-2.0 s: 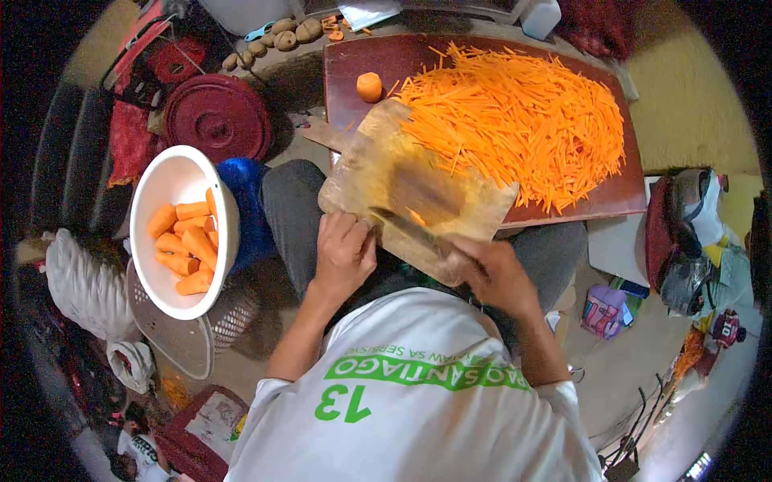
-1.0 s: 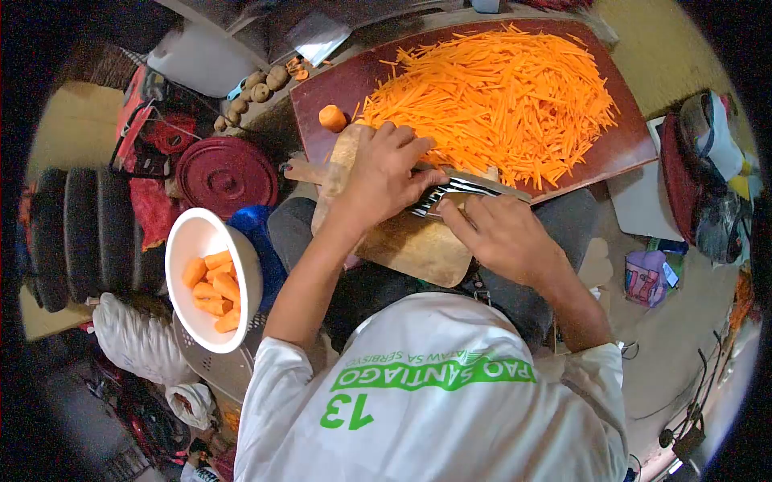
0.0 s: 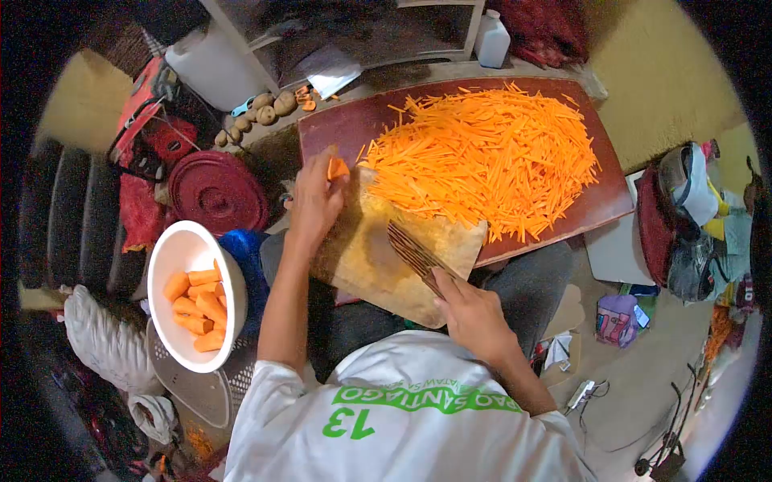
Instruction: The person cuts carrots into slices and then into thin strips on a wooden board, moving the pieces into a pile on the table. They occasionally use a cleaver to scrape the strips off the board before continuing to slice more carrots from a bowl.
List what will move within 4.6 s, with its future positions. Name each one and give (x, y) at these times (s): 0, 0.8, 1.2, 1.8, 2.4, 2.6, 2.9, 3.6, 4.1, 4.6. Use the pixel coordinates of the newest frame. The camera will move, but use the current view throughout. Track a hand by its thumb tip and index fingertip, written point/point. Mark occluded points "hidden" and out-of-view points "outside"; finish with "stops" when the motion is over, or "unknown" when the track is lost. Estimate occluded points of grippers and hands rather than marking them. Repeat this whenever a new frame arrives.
kitchen knife: (420, 258) (399, 270) (401, 272) (389, 258) (395, 266) (391, 264) (387, 257) (387, 263) (379, 256) (409, 247)
peeled carrot chunk: (337, 169) (369, 251) (369, 253) (370, 252) (371, 251) (370, 251) (367, 249) (369, 250) (367, 251) (378, 245)
left hand: (341, 180)/(334, 154) (377, 267)/(370, 250) (371, 272)/(372, 251) (375, 266)/(373, 252) (372, 273)/(373, 254) (370, 274)/(373, 255) (373, 265)/(369, 251) (372, 267)/(369, 255) (372, 269)/(371, 255) (381, 259)/(374, 248)
right hand: (439, 303)/(441, 270) (426, 317)/(425, 282) (426, 322)/(426, 285) (406, 293)/(405, 266) (424, 310)/(421, 285) (415, 306)/(414, 277) (401, 288)/(401, 263) (413, 305)/(409, 272) (396, 282)/(393, 262) (428, 273)/(425, 252)

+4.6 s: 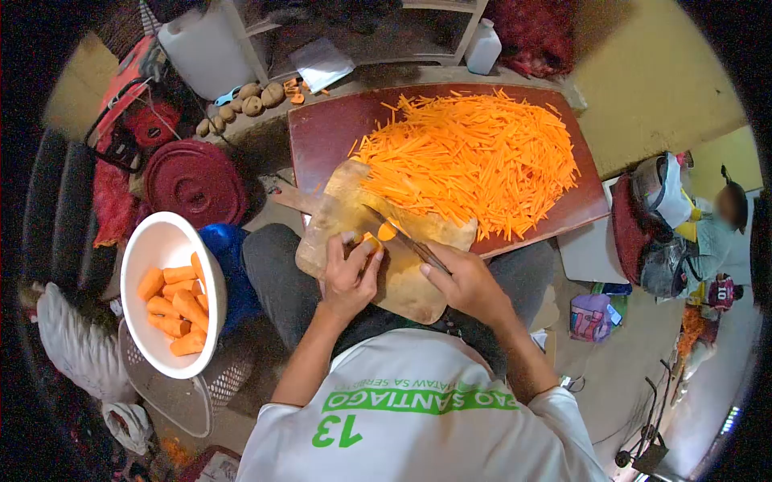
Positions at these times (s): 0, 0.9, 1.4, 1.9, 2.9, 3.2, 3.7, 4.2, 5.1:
kitchen knife: (408, 241) (397, 254) (379, 238) (387, 242) (388, 244) (390, 250) (385, 249) (389, 252) (385, 255)
left hand: (377, 254)/(372, 242) (377, 258)/(374, 244) (375, 260)/(377, 244) (372, 262)/(375, 246) (367, 263)/(370, 245) (366, 266)/(368, 247) (366, 264)/(369, 248) (362, 270)/(367, 250) (359, 267)/(362, 251)
right hand: (427, 267)/(423, 247) (421, 296)/(415, 251) (401, 274)/(396, 246) (412, 278)/(403, 247) (410, 279)/(405, 249) (416, 288)/(410, 253) (405, 282)/(399, 256) (412, 290)/(407, 256) (407, 292)/(404, 265)

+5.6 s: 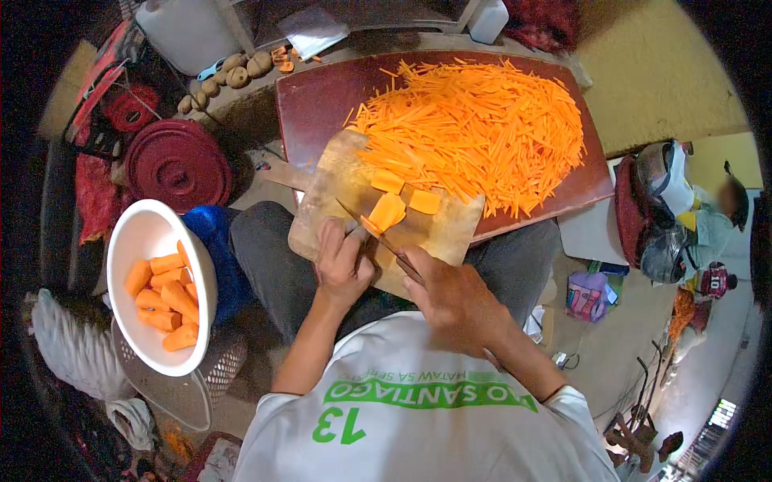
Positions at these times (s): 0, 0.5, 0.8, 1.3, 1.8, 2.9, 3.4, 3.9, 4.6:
kitchen knife: (382, 240) (391, 232) (388, 236) (385, 241) (451, 219) (461, 252) (464, 261) (443, 265) (413, 239)
stack of flat carrot slices: hidden hidden hidden hidden (392, 211) (411, 215) (414, 245) (404, 250) (413, 240)
left hand: (360, 253)/(363, 233) (360, 242)/(362, 229) (361, 241)/(362, 229) (357, 244)/(358, 232) (392, 234)/(383, 202) (408, 240)/(406, 210) (416, 261)/(409, 247) (402, 268)/(411, 243) (401, 269)/(408, 250)
right hand: (406, 286)/(405, 255) (410, 270)/(408, 243) (414, 274)/(411, 246) (407, 274)/(409, 252) (466, 258)/(463, 235) (474, 293)/(470, 269) (478, 302)/(478, 264) (461, 320)/(463, 279) (437, 289)/(436, 256)

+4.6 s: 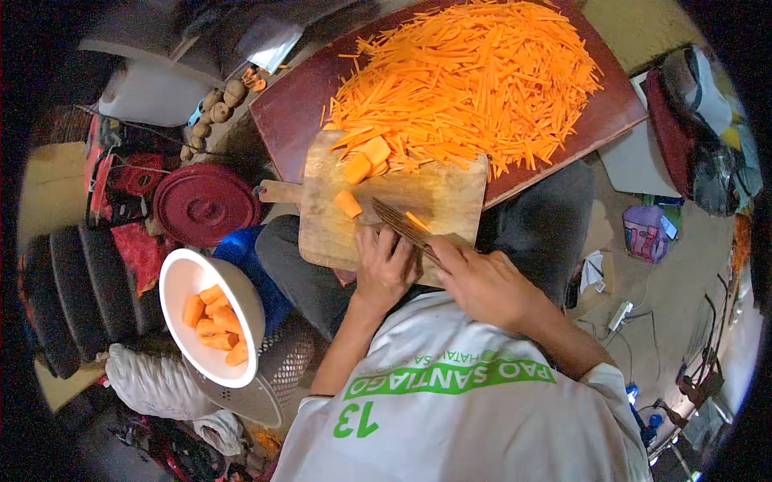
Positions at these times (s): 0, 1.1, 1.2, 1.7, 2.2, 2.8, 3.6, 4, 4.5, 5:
kitchen knife: (408, 228) (398, 229) (404, 234) (421, 243) (419, 248) (401, 235) (395, 238) (397, 241) (414, 251) (405, 245)
right hand: (443, 275)/(437, 239) (432, 273)/(429, 239) (439, 280)/(433, 242) (452, 289)/(447, 256) (447, 291)/(443, 256) (433, 278)/(429, 242) (427, 285)/(426, 250) (429, 278)/(423, 248) (442, 285)/(438, 258) (436, 283)/(435, 258)

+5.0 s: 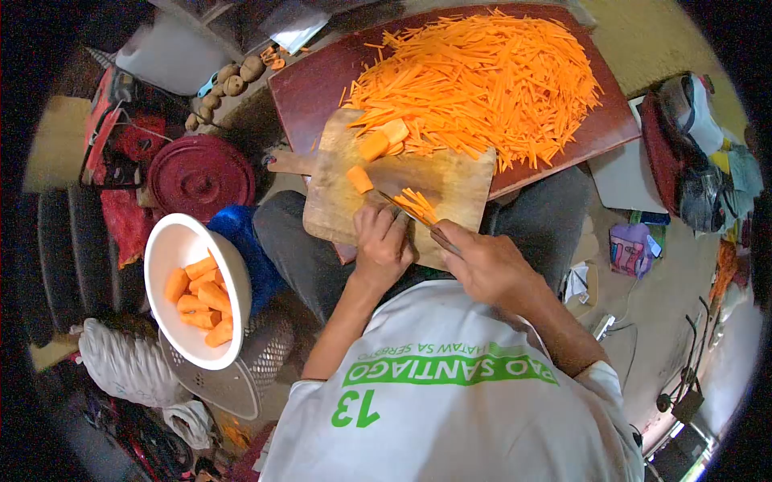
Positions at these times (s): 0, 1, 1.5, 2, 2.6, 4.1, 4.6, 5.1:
kitchen knife: (419, 218) (462, 174) (445, 216) (449, 232) (436, 223) (423, 218) (418, 220) (415, 217)
rectangular carrot slice: (359, 180) (360, 180) (412, 209) (417, 212) (412, 211) stops
left hand: (404, 234)/(408, 213) (372, 189)/(360, 165) (423, 220)/(407, 198) (415, 227)/(416, 208) (408, 237)/(413, 215) (407, 242)/(406, 217) (406, 238)/(406, 219) (406, 234)/(405, 218)
right hand: (447, 257)/(445, 234) (487, 210)/(481, 181) (468, 252)/(461, 223) (471, 273)/(465, 239) (458, 264)/(452, 236) (451, 258)/(446, 230) (444, 257)/(440, 233) (442, 252)/(441, 229)

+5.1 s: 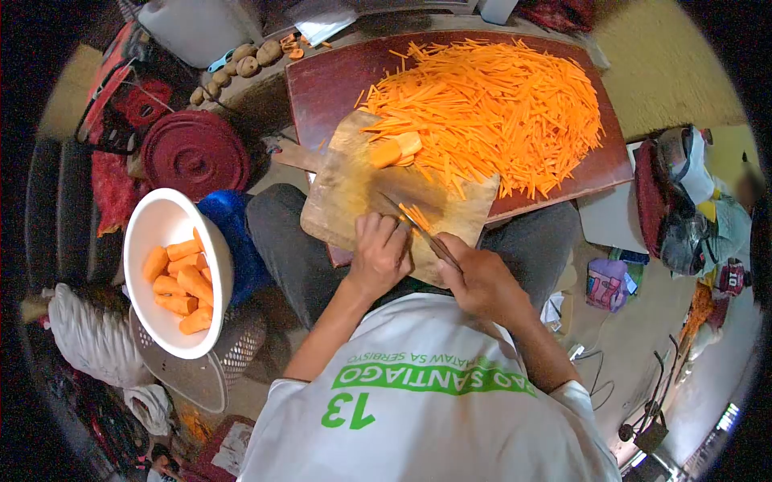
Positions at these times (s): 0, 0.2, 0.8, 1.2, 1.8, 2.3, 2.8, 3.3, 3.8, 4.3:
kitchen knife: (419, 230) (419, 223) (415, 227) (433, 238) (436, 206) (473, 209) (451, 229) (452, 242) (437, 224) (446, 237)
oblong carrot slice: (384, 154) (384, 154) (384, 154) (384, 154) (384, 154) (386, 156) (421, 225) (421, 218) (423, 217) (433, 221)
left hand: (404, 246)/(407, 230) (404, 243)/(407, 228) (403, 243)/(406, 228) (405, 235)/(407, 225) (383, 221)/(378, 209) (390, 167)/(386, 145) (422, 241)/(415, 216) (417, 253)/(423, 224) (412, 256)/(424, 225) (412, 250)/(423, 225)
right hand: (441, 268)/(442, 246) (438, 255)/(437, 235) (438, 260)/(437, 239) (444, 263)/(442, 239) (477, 243)/(469, 220) (495, 247)/(494, 224) (470, 262)/(462, 241) (470, 283)/(469, 260) (458, 262)/(458, 240) (464, 279)/(466, 257)

